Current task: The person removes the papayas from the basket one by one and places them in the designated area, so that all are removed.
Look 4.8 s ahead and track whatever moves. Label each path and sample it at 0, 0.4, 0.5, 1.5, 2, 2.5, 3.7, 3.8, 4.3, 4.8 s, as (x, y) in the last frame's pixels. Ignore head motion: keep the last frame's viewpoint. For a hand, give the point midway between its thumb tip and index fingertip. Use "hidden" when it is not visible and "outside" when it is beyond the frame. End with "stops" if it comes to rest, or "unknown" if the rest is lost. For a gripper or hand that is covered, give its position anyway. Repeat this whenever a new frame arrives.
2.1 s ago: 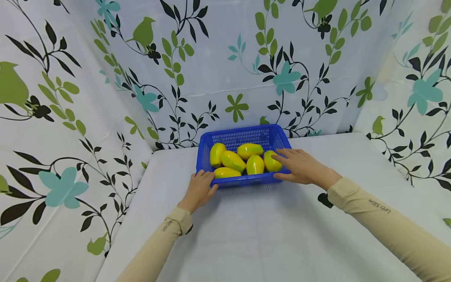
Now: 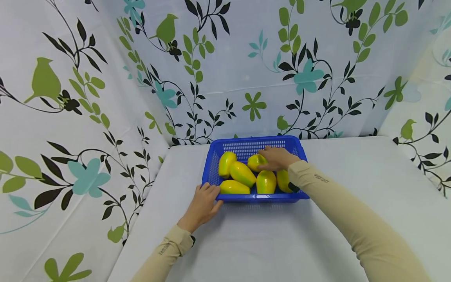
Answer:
yellow papaya: (259, 162) (258, 160) (258, 159) (290, 143) (324, 146) (321, 158) (326, 167) stops
right hand: (253, 161) (252, 160) (253, 159) (287, 142) (319, 146) (317, 159) (294, 152) (288, 155) (273, 171) (273, 180)

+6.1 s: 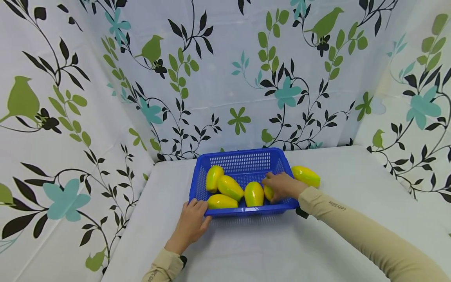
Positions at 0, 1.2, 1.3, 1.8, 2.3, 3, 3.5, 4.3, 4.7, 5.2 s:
yellow papaya: (272, 190) (284, 171) (289, 170) (306, 174) (308, 187) (304, 192) (297, 193) stops
right hand: (261, 192) (274, 175) (278, 174) (295, 177) (295, 190) (292, 193) (292, 183) (265, 176) (250, 189) (245, 194)

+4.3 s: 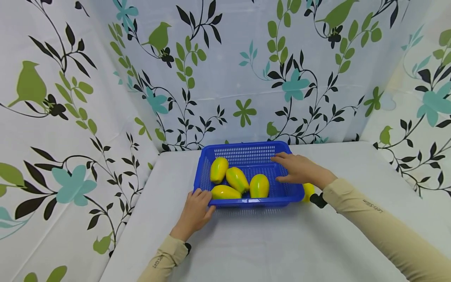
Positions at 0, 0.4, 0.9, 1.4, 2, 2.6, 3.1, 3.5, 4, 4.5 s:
yellow papaya: (259, 186) (259, 186) (257, 186) (256, 185) (263, 179) (294, 170) (322, 175) (322, 184) (321, 189) (316, 192)
right hand: (270, 169) (254, 182) (249, 187) (248, 185) (255, 180) (288, 169) (312, 176) (312, 185) (310, 190) (308, 184)

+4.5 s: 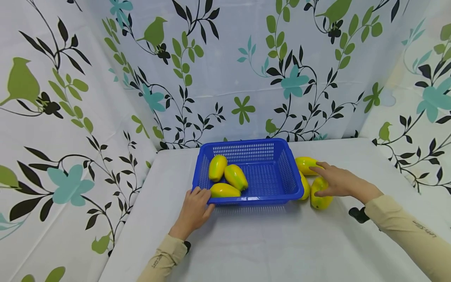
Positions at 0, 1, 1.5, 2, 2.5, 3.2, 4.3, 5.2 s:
yellow papaya: (236, 177) (236, 177) (233, 178) (231, 177) (232, 177) (236, 175) (296, 167) (336, 176)
right hand: (307, 181) (247, 165) (227, 175) (226, 178) (228, 178) (231, 176) (294, 167) (332, 177)

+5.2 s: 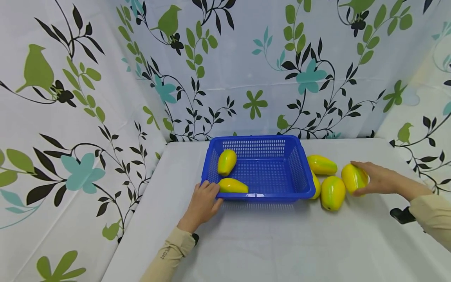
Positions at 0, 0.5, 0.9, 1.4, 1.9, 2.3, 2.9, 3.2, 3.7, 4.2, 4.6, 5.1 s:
yellow papaya: (354, 179) (350, 181) (349, 183) (349, 187) stops
yellow papaya: (227, 162) (227, 162) (227, 162) (227, 162) (227, 162) (227, 162) (225, 162) (224, 162) (224, 163) (235, 157) (259, 145) (308, 139)
right hand: (346, 178) (342, 180) (339, 179) (318, 159) (272, 148) (250, 149) (226, 157) (221, 161) (220, 162) (231, 157) (255, 145) (303, 138)

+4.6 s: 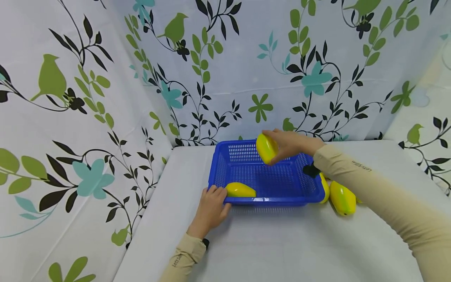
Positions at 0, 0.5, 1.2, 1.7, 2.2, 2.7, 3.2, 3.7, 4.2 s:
yellow papaya: (266, 148) (316, 141) (350, 153) (346, 154) (343, 158) (347, 161) stops
right hand: (261, 148) (310, 141) (345, 154) (341, 157) (337, 160) (322, 148) (272, 157) unknown

